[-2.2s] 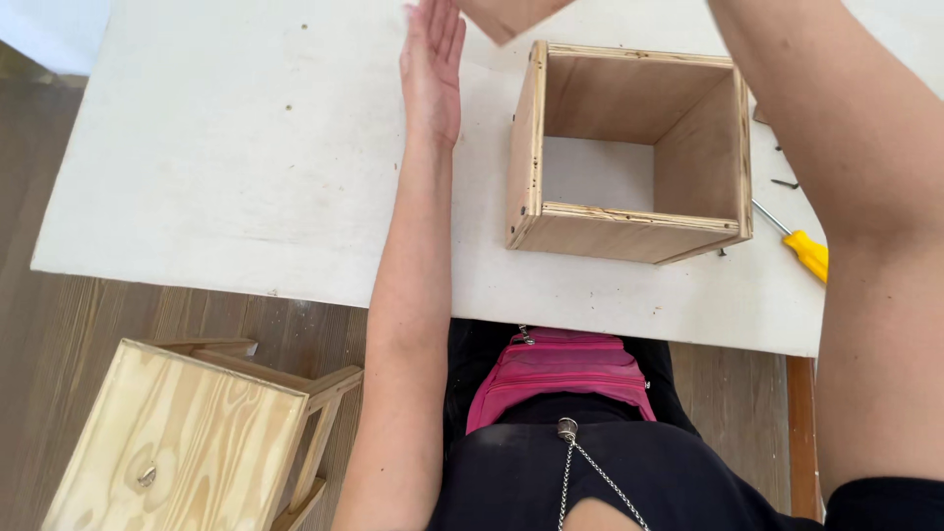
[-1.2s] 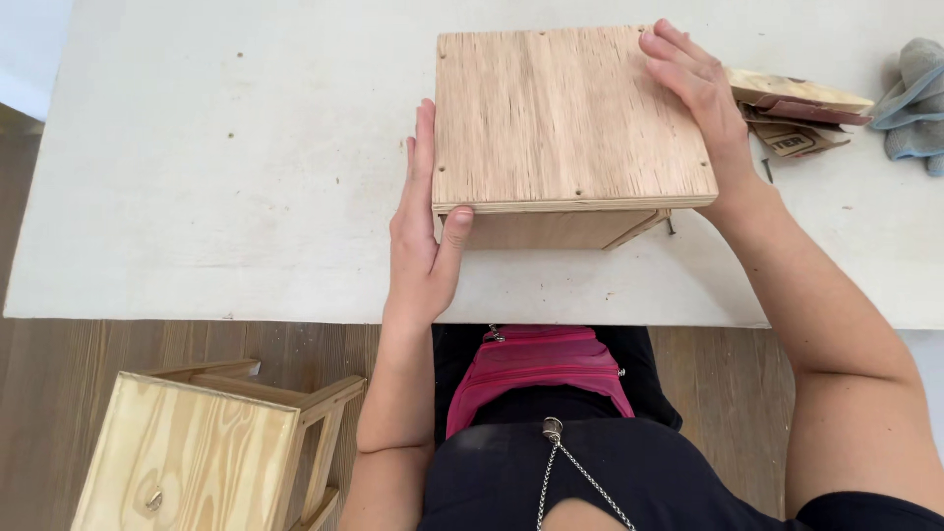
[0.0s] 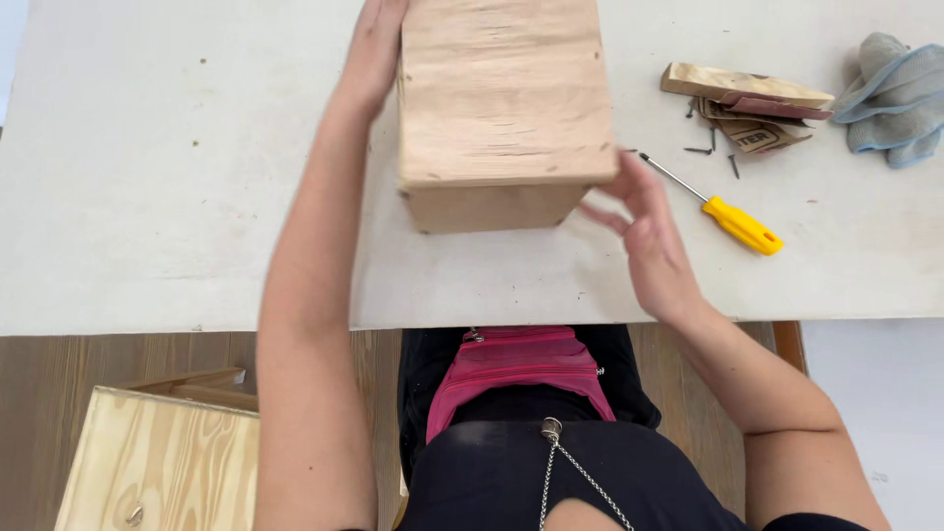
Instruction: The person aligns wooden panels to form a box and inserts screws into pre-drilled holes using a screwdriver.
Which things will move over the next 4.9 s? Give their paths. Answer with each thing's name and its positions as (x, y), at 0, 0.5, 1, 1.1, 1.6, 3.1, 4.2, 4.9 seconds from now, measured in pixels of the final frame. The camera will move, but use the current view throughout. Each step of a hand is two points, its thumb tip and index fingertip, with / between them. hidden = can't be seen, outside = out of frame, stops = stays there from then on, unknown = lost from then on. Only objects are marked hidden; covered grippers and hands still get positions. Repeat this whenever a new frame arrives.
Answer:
plywood panel with drilled holes: (504, 81) (494, 99) (525, 96) (523, 97) (520, 81) (511, 94) (501, 101) (499, 95)
four-sided plywood box frame: (499, 199) (477, 211) (509, 202) (506, 204) (511, 194) (501, 202) stops
dark metal screw: hidden hidden hidden hidden hidden (668, 163) (525, 161) (521, 157)
left hand: outside (377, 166)/(312, 121) (383, 29)/outside (382, 54)/outside (393, 50)/outside (473, 181)/(408, 75) (451, 182)/(435, 143) (455, 180)/(437, 142)
right hand: (645, 219)/(616, 151) (661, 8)/outside (599, 226)/(648, 104) (596, 216)/(633, 103) (617, 173)/(640, 75) (670, 157)/(670, 156) (528, 146)/(528, 144) (516, 159)/(522, 153)

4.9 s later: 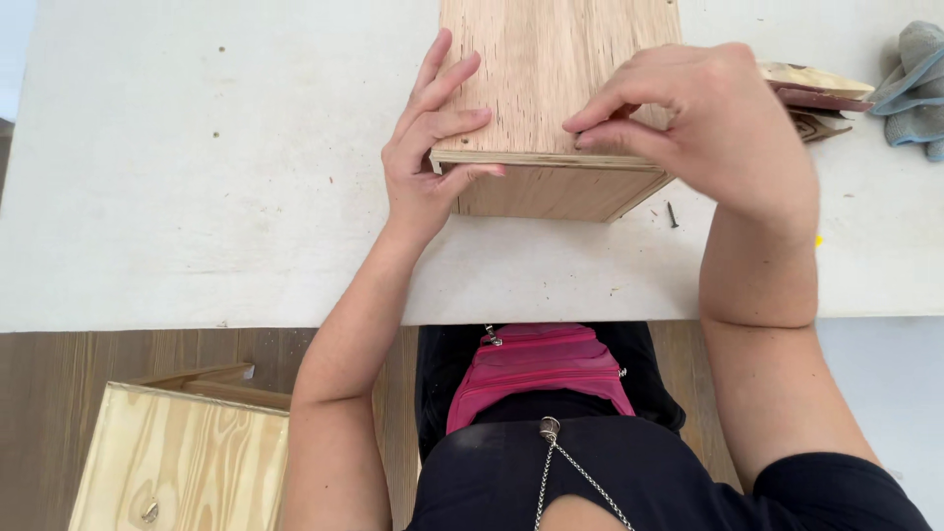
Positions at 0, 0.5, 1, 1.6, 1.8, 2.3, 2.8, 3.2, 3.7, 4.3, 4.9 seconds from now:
right hand: (573, 139)/(580, 133) (564, 136)/(580, 128) (542, 165)/(598, 125) (582, 131)/(582, 137) (575, 125)/(579, 128) (565, 142)/(575, 127) (571, 130)/(567, 137) (562, 141)/(577, 137) (545, 153)/(578, 131) (556, 144)/(591, 136) (579, 132)/(573, 139)

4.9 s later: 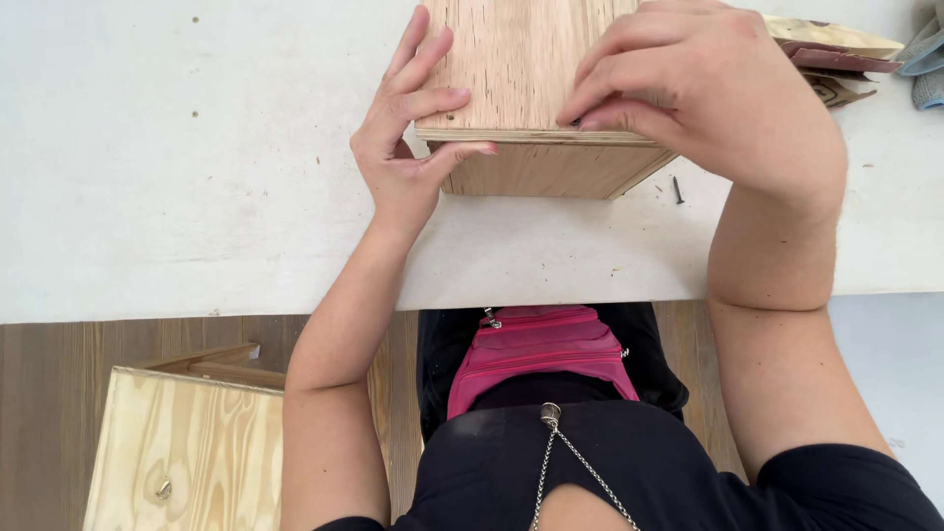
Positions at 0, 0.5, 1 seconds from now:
right hand: (573, 108)/(567, 116) (661, 63)/outside (650, 107)/(668, 0)

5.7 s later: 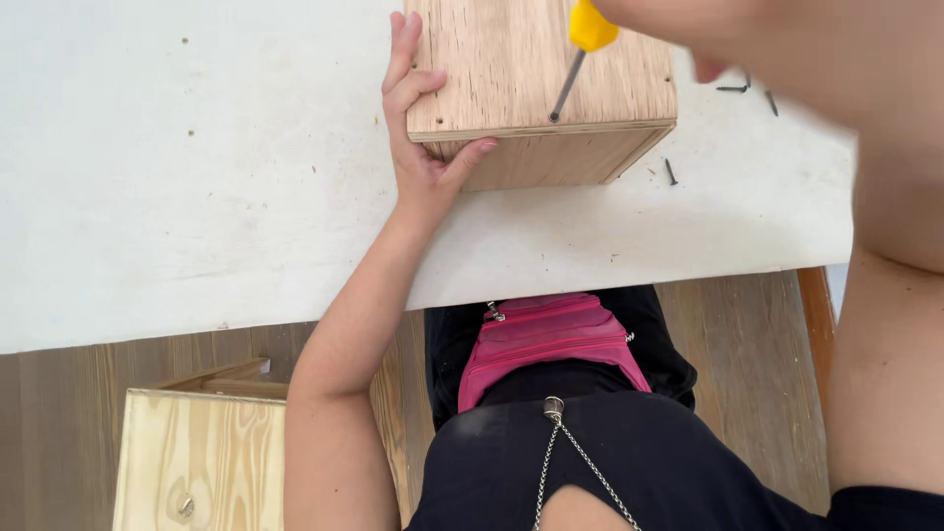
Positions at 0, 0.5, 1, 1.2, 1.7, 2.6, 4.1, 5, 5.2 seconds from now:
plywood panel with drilled holes: (540, 52) (538, 45) (542, 23) (528, 30) (493, 115) (599, 28) (618, 23) (585, 32) (580, 34)
four-sided plywood box frame: (537, 156) (537, 156) (539, 158) (532, 158) (540, 221) (583, 156) (578, 147) stops
yellow-handled screwdriver: hidden hidden (680, 30) (773, 104) (680, 180) (827, 106) (788, 156) stops
dark metal screw: (670, 173) (670, 173) (670, 173) (670, 173) (670, 173) (670, 173) (670, 173) (645, 73) (630, 85)
left hand: (490, 137)/(443, 84) (491, 135)/(441, 78) (375, 71)/outside outside (358, 142)/(323, 102) (534, 150)/(463, 48) (533, 116)/(500, 66) (523, 124)/(497, 83) (525, 123)/(496, 81)

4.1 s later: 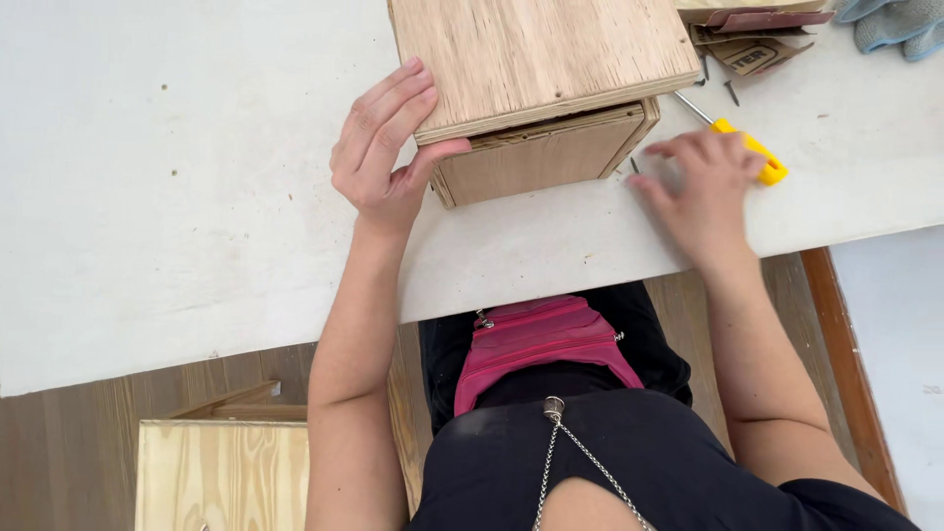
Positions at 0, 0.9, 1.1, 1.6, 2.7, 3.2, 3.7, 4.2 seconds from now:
plywood panel with drilled holes: (543, 41) (515, 52) (510, 54) (515, 52) (523, 52) (538, 37) (502, 82) (491, 85)
four-sided plywood box frame: (538, 156) (538, 156) (538, 156) (538, 156) (538, 156) (542, 158) (517, 205) (518, 206)
dark metal screw: (634, 167) (557, 91) (550, 102) (556, 96) (553, 89) (568, 229) (645, 123) (688, 155)
left hand: (473, 137)/(431, 94) (467, 144)/(433, 109) (468, 143)/(432, 108) (472, 143)/(437, 106) (314, 127)/(348, 70) (352, 28)/outside (467, 216)/(386, 170) (482, 191)/(452, 161)
right hand: (626, 178)/(642, 157) (563, 74)/(569, 76) (564, 76)/(562, 90) (557, 104)/(577, 86) (572, 59)/(573, 68) (614, 202)/(612, 214) (662, 118)/(650, 120) (704, 152)/(695, 150)

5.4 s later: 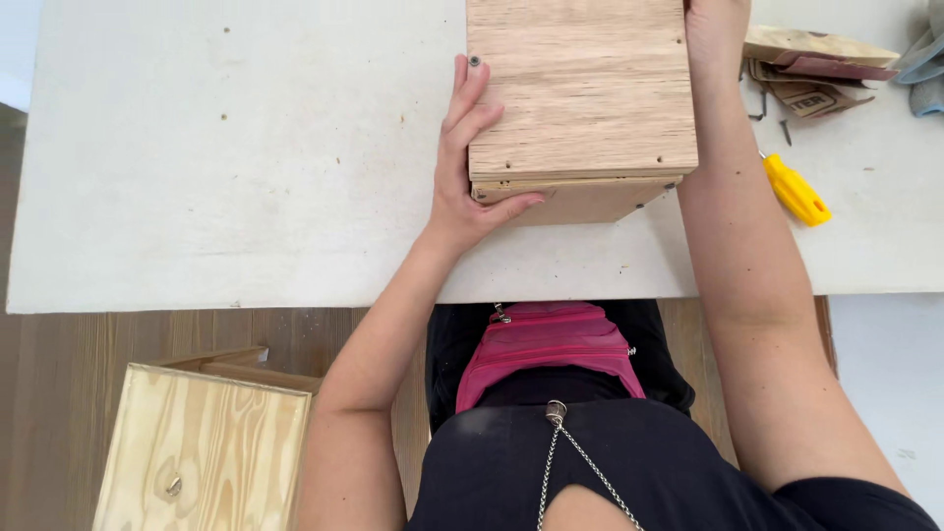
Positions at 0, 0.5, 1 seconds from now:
left hand: (542, 196)/(498, 112) (538, 198)/(481, 98) (417, 18)/outside

